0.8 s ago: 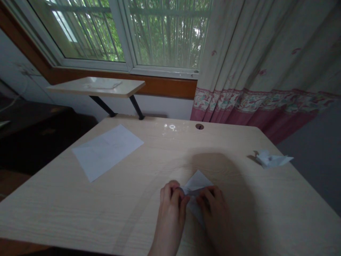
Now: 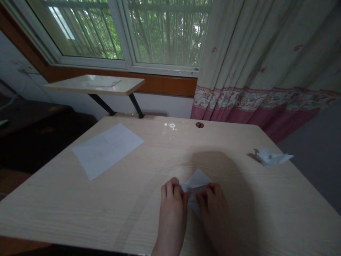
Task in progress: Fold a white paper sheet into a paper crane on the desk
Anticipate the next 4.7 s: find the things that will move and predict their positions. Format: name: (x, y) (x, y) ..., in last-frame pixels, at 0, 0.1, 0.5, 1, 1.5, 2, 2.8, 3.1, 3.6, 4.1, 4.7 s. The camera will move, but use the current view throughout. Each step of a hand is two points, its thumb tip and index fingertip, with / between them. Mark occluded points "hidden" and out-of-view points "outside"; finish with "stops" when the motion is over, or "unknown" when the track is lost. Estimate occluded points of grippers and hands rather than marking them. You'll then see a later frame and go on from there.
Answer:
left hand: (185, 190)/(184, 195) (185, 190)/(184, 195) (186, 194)/(186, 196) (183, 192)/(181, 191) (182, 193)/(181, 192) (176, 193)/(178, 193) (172, 193)/(175, 187) (171, 200)/(192, 188) (184, 201)/(192, 194) (181, 197)/(191, 194) (182, 187)/(187, 190)
right hand: (202, 193)/(199, 198) (202, 192)/(199, 197) (201, 192)/(199, 196) (200, 194)/(203, 193) (203, 195)/(207, 195) (207, 195)/(210, 194) (212, 196)/(212, 194) (212, 200)/(200, 187) (201, 208)/(188, 191) (192, 208)/(191, 191) (200, 208)/(190, 191)

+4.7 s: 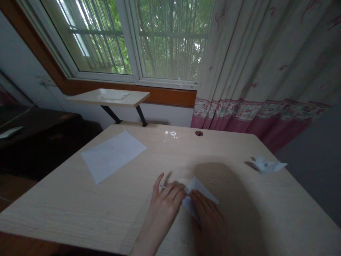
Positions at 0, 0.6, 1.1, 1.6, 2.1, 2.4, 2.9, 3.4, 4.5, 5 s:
partly folded white paper: (194, 195) (195, 181) (197, 189) (192, 201) (191, 203) (191, 204) (190, 206) (191, 205) (190, 197) (197, 195)
left hand: (182, 191)/(186, 194) (179, 184)/(177, 166) (188, 180)/(189, 173) (184, 190)/(186, 181) (184, 197)/(190, 185) (185, 198)/(192, 194) (189, 237)/(191, 196) (189, 233)/(193, 195) (184, 203)/(177, 175) (187, 200)/(178, 171)
right hand: (199, 213)/(190, 196) (208, 193)/(199, 184) (204, 188)/(199, 185) (200, 196)/(199, 183) (201, 199)/(197, 188) (199, 200)/(194, 191) (202, 208)/(195, 196) (201, 221)/(194, 194) (204, 200)/(195, 191) (207, 186)/(206, 191)

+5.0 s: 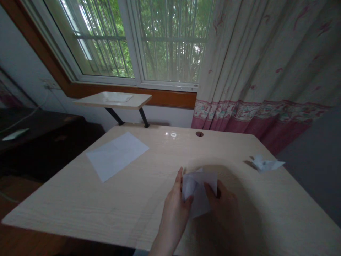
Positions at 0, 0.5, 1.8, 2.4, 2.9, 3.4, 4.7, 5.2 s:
partly folded white paper: (199, 192) (202, 194) (197, 200) stops
left hand: (189, 197)/(180, 169) (188, 205)/(187, 173) (186, 180)/(191, 180) (187, 183)/(193, 181) (189, 187)/(197, 182) (190, 191)/(191, 180) (198, 187)/(199, 181) (194, 182)/(196, 185)

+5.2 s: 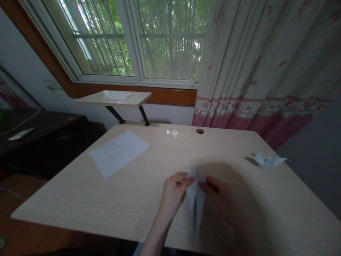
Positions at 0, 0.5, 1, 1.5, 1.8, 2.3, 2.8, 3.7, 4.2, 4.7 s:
partly folded white paper: (196, 196) (198, 194) (198, 195) (199, 194) (197, 191) (195, 186) stops
left hand: (194, 178)/(196, 181) (193, 181)/(194, 175) (191, 182)/(193, 176) (188, 181)/(193, 177) (187, 182)/(192, 183) (190, 185)/(193, 180) (191, 188)/(196, 180) (194, 197)/(197, 184) (192, 204)/(198, 184) (196, 200)/(198, 184)
right hand: (201, 183)/(195, 179) (204, 181)/(198, 179) (206, 181)/(203, 182) (208, 183)/(203, 179) (208, 183)/(202, 183) (203, 187)/(200, 181) (202, 192)/(197, 180) (206, 202)/(197, 185) (204, 206)/(198, 185) (207, 219)/(200, 185)

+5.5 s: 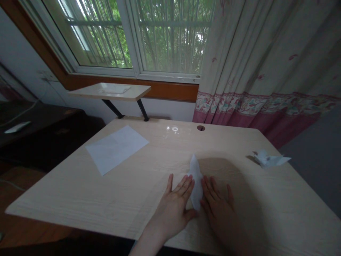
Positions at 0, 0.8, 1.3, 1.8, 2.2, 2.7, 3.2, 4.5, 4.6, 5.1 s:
partly folded white paper: (196, 185) (195, 187) (195, 187) (194, 187) (194, 190) (195, 195) (195, 195) (196, 188) (196, 188) (196, 185)
left hand: (196, 211)/(198, 181) (185, 197)/(197, 186) (181, 190)/(196, 178) (176, 190)/(197, 180) (180, 189)/(198, 180) (188, 186)/(196, 181) (186, 183)/(187, 171) (185, 204)/(196, 185) (185, 207)/(197, 185) (197, 204)/(198, 185)
right hand: (204, 199)/(200, 182) (204, 201)/(199, 184) (215, 195)/(198, 179) (210, 190)/(197, 180) (208, 189)/(197, 182) (206, 188)/(200, 187) (206, 184)/(204, 176) (207, 200)/(196, 181) (207, 201)/(195, 182) (205, 195)/(196, 180)

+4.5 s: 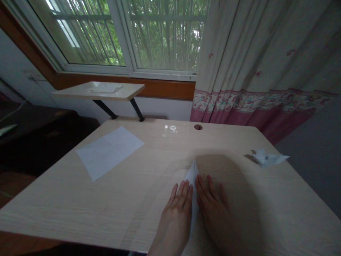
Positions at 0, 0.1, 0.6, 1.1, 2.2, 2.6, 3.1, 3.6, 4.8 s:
left hand: (183, 209)/(194, 188) (183, 211)/(194, 188) (195, 208)/(195, 188) (188, 194)/(192, 181) (182, 199)/(195, 185) (190, 194)/(194, 181) (187, 196)/(195, 181) (188, 201)/(197, 189) (190, 201)/(190, 200)
right hand: (205, 203)/(194, 183) (205, 204)/(193, 184) (203, 198)/(194, 182) (215, 214)/(200, 194) (206, 197)/(194, 180) (205, 200)/(195, 182) (201, 197)/(196, 180) (202, 196)/(201, 179) (204, 199)/(195, 196)

